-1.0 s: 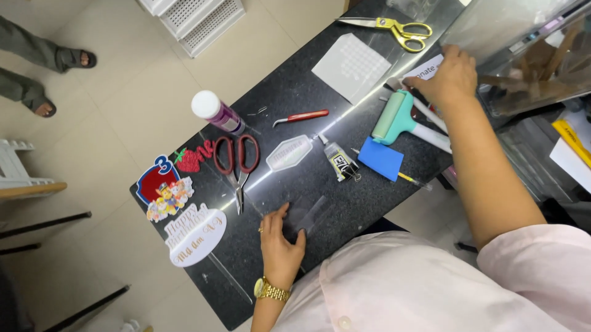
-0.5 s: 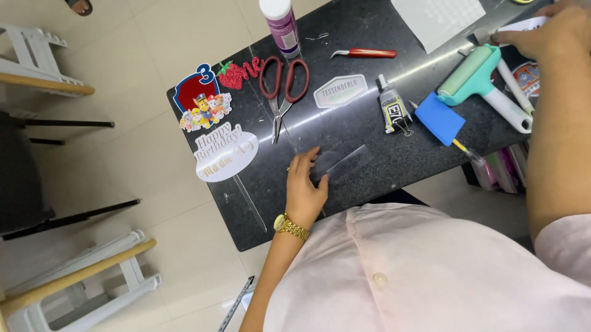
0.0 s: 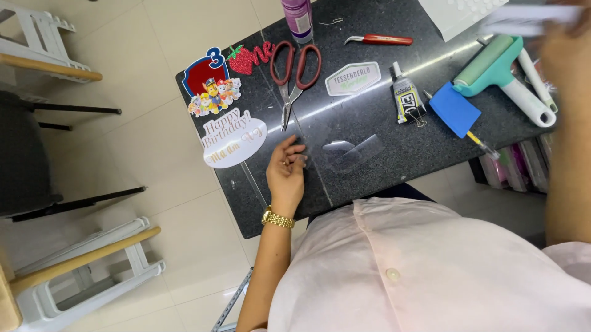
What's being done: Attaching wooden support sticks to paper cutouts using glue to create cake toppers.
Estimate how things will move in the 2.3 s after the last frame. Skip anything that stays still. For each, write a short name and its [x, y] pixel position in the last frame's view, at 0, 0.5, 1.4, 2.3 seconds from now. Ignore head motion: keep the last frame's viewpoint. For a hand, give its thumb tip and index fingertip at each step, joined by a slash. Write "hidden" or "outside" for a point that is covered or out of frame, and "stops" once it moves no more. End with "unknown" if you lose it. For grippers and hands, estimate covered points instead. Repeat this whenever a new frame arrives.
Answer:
white Lannate paper label: [526, 18] [360, 116] stops
E7000 glue tube with binder clip: [406, 97] [406, 97] [406, 97] [412, 78]
clear plastic strip: [356, 153] [356, 153] [377, 157] [385, 152]
left hand: [299, 158]/[295, 137] [290, 141]/[299, 129] [318, 171]/[330, 160] [321, 150]/[335, 126]
right hand: [556, 20]/[562, 12] [373, 111]/[373, 97] [398, 154]/[396, 142] [407, 92]/[417, 57]

